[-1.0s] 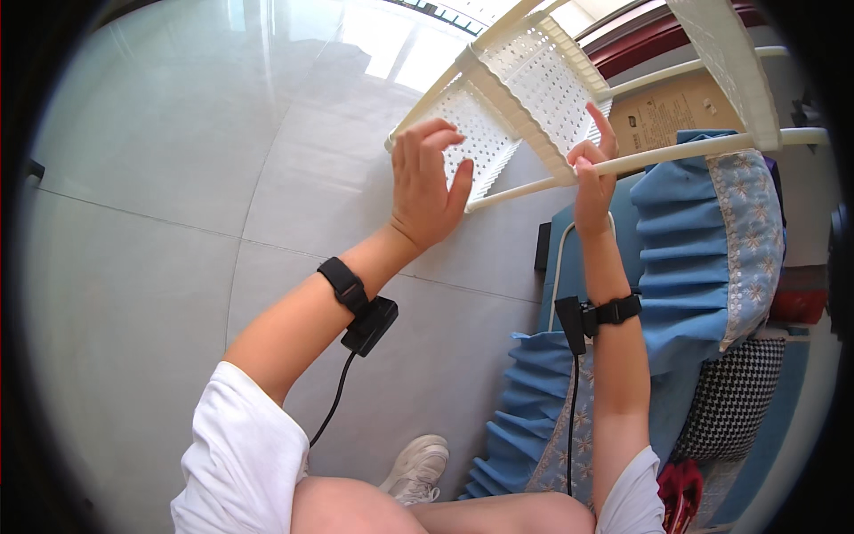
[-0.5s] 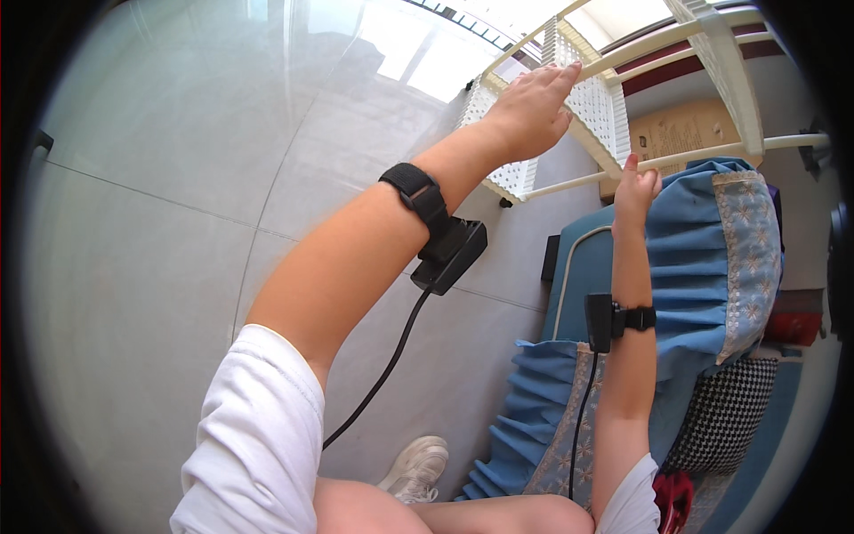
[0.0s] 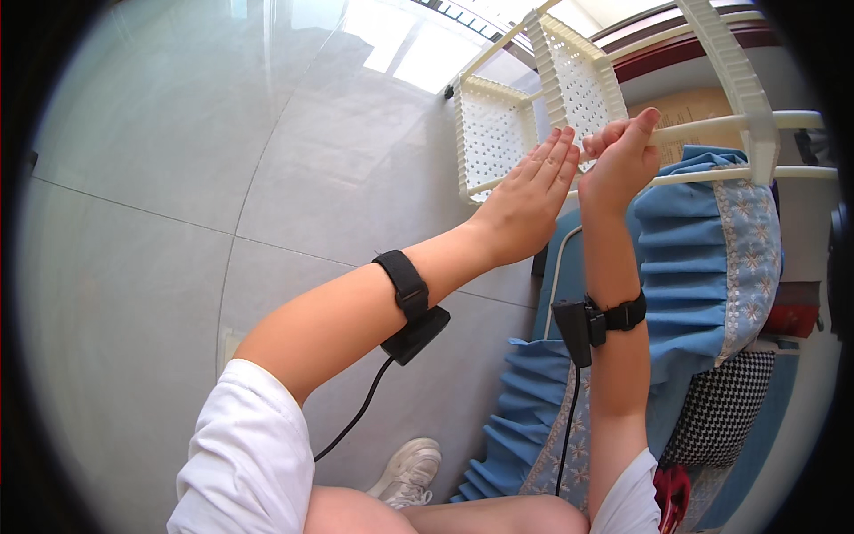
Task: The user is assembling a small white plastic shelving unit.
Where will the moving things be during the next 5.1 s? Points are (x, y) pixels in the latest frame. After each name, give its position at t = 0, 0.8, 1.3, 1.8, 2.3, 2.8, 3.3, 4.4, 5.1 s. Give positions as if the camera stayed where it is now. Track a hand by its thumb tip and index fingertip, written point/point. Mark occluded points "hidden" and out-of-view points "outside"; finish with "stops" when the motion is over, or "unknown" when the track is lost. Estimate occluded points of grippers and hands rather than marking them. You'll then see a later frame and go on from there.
white plastic shelving unit on wheels: (627, 100) (628, 106) (645, 102) (658, 104) (666, 116) (666, 113) (684, 113) (684, 113) hidden
left hand: (548, 195)/(572, 141) (509, 97)/(509, 59) (505, 129)/(503, 82) (442, 253)/(452, 209) (431, 272)/(441, 220) (428, 274)/(437, 220) unknown
right hand: (650, 108)/(626, 129) (686, 131)/(697, 148) (556, 37)/(577, 37) (642, 102)/(652, 107) (667, 126)/(677, 134) (649, 122)/(660, 131) (547, 197)/(550, 166) (399, 213)/(419, 202) (387, 411)/(384, 396)

